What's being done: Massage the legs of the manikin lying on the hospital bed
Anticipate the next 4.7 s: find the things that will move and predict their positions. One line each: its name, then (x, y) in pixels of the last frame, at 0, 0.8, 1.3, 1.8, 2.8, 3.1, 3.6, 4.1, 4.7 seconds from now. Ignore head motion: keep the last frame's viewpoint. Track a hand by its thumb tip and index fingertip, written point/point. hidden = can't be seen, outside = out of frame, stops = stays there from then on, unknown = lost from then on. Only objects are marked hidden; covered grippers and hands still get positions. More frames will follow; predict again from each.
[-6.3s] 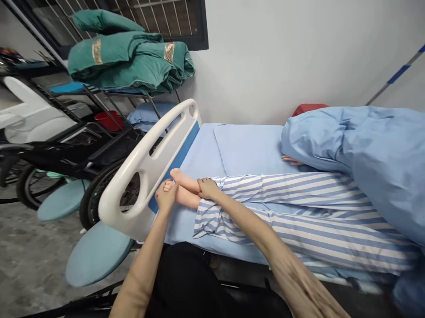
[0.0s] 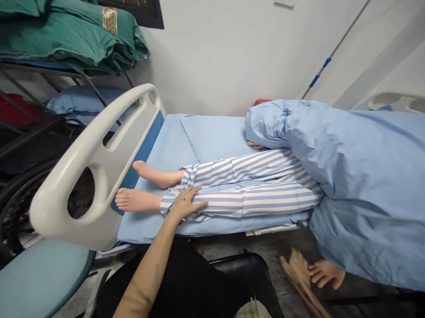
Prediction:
left hand: (202, 202)/(200, 189) (161, 181)/(159, 176) (169, 185)/(170, 182) (172, 187)/(172, 179) (179, 162)/(183, 170) (181, 165)/(182, 169) (179, 162)/(183, 169) (181, 148)/(186, 159) (188, 158)/(192, 162)

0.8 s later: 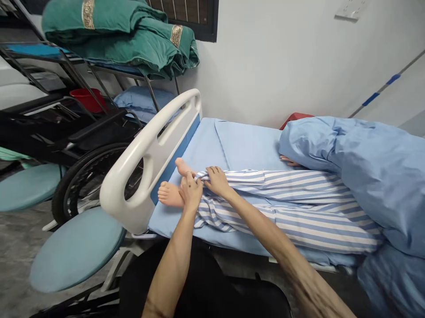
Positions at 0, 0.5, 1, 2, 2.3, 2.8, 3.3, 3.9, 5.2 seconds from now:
left hand: (196, 179)/(195, 174) (203, 185)/(203, 182) (204, 187)/(205, 179) (214, 165)/(215, 172) (215, 167)/(214, 171) (213, 164)/(215, 172) (220, 151)/(222, 162) (222, 162)/(225, 167) (233, 161)/(236, 168)
right hand: (206, 181)/(206, 171) (200, 181)/(199, 173) (210, 171)/(207, 171) (217, 163)/(219, 172) (213, 161)/(218, 170) (217, 161)/(220, 170) (223, 157)/(225, 165) (224, 158)/(225, 166) (239, 154)/(240, 164)

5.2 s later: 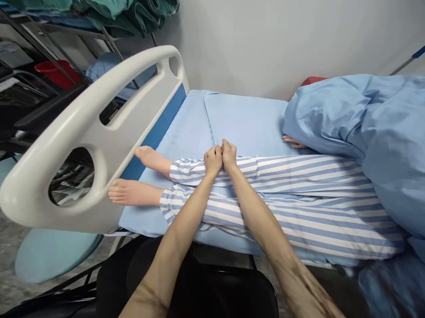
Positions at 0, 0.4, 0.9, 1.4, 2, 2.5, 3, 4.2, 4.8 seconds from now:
left hand: (217, 145)/(220, 154) (219, 149)/(221, 157) (221, 151)/(219, 159) (231, 137)/(226, 148) (230, 148)/(232, 152) (231, 147)/(231, 155) (242, 139)/(240, 148) (245, 146)/(244, 154) (256, 145)/(256, 154)
right hand: (224, 136)/(225, 149) (219, 139)/(226, 150) (230, 141)/(233, 152) (234, 139)/(235, 150) (230, 140)/(234, 150) (241, 143)/(243, 153) (246, 140)/(245, 151) (256, 140)/(257, 152) (260, 138)/(262, 149)

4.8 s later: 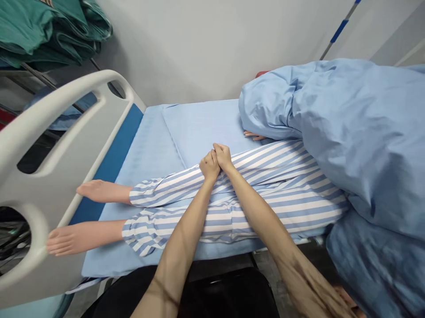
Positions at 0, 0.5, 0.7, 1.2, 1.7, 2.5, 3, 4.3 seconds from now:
left hand: (212, 151)/(217, 159) (212, 153)/(216, 158) (211, 151)/(216, 159) (219, 150)/(221, 161) (225, 152)/(227, 157) (228, 153)/(226, 158) (228, 140)/(237, 150) (227, 149)/(228, 158)
right hand: (214, 144)/(218, 153) (208, 140)/(216, 150) (220, 141)/(225, 151) (223, 144)/(227, 153) (227, 139)/(231, 149) (234, 147)/(236, 155) (238, 139)/(238, 151) (241, 140)/(246, 151)

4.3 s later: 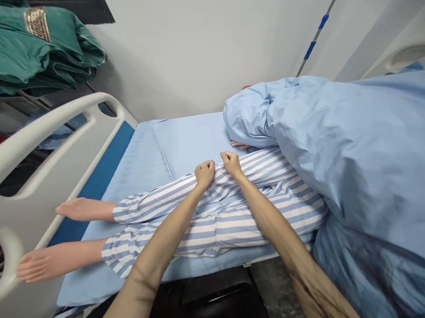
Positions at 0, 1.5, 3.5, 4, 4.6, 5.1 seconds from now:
left hand: (211, 161)/(212, 170) (210, 165)/(212, 169) (231, 151)/(231, 158) (237, 156)/(238, 162) (239, 156)/(239, 162) (218, 167)/(219, 172)
right hand: (222, 152)/(228, 162) (229, 149)/(236, 158) unknown

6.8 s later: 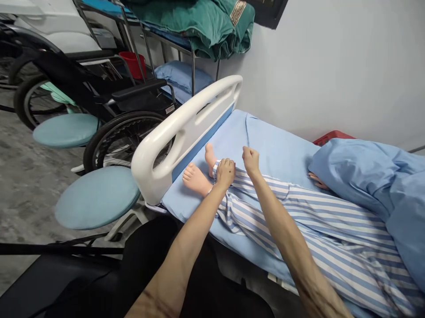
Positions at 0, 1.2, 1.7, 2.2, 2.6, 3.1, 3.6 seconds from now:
left hand: (234, 165)/(233, 167) (238, 162)/(238, 167) (239, 163)/(238, 167) (242, 157)/(243, 163) (245, 164)/(246, 169) stops
right hand: (243, 148)/(244, 159) (242, 157)/(243, 167) (244, 157)/(246, 167) unknown

